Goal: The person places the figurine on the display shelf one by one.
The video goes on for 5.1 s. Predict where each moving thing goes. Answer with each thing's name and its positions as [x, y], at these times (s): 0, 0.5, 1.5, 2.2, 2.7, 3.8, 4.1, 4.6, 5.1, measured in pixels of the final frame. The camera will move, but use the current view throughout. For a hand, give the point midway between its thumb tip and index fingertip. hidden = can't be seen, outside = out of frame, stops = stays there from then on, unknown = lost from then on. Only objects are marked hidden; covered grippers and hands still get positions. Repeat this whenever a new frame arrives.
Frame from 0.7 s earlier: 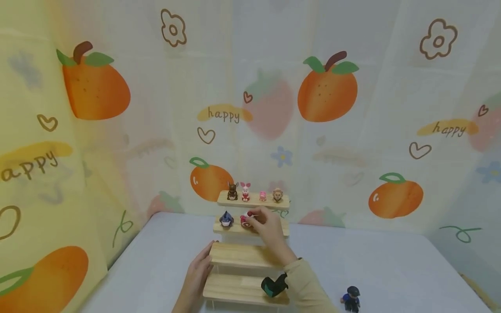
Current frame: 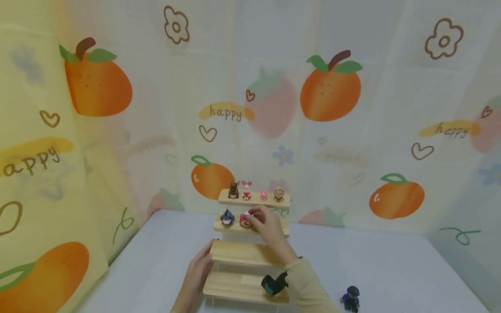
right hand: [243, 214] [245, 211] [267, 226] [299, 233] [333, 257] [343, 290] [344, 291] [346, 293] [345, 295]

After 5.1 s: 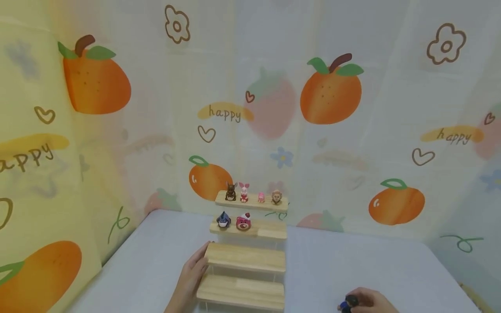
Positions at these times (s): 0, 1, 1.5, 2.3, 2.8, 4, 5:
blue and black figurine with hat: [348, 304] [349, 289] [351, 285] [349, 280] [351, 279] [322, 260] [303, 250]
right hand: [342, 302] [343, 282] [345, 277] [342, 271] [343, 271] [316, 252] [298, 241]

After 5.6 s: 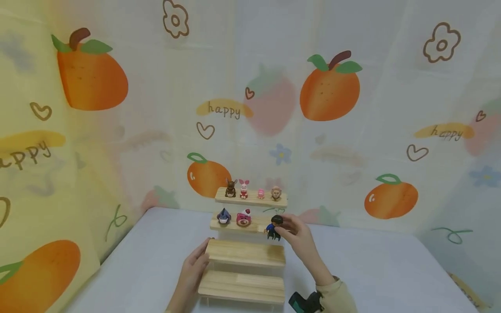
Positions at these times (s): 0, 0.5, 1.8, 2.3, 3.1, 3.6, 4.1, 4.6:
blue and black figurine with hat: [274, 228] [268, 222] [263, 218] stops
right hand: [271, 221] [264, 216] [260, 211] [260, 210] [269, 217] [285, 228] [327, 251] [337, 271]

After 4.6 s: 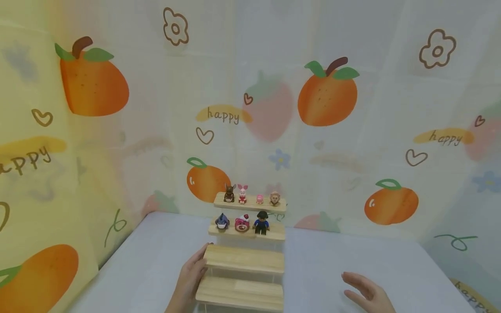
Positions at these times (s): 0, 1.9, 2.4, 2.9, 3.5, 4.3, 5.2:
Winnie the Pooh figurine: hidden hidden outside outside [342, 309] [343, 298] [331, 275]
right hand: [337, 278] outside outside unknown

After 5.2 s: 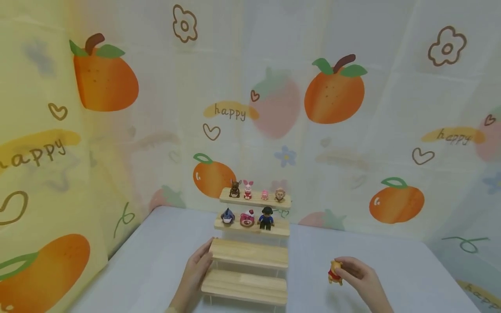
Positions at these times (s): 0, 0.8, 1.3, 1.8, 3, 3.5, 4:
Winnie the Pooh figurine: [335, 272] [319, 258] [307, 250] [297, 231] [285, 222] stops
right hand: [329, 263] [312, 247] [300, 240] [293, 223] [280, 215] [280, 214] [294, 218]

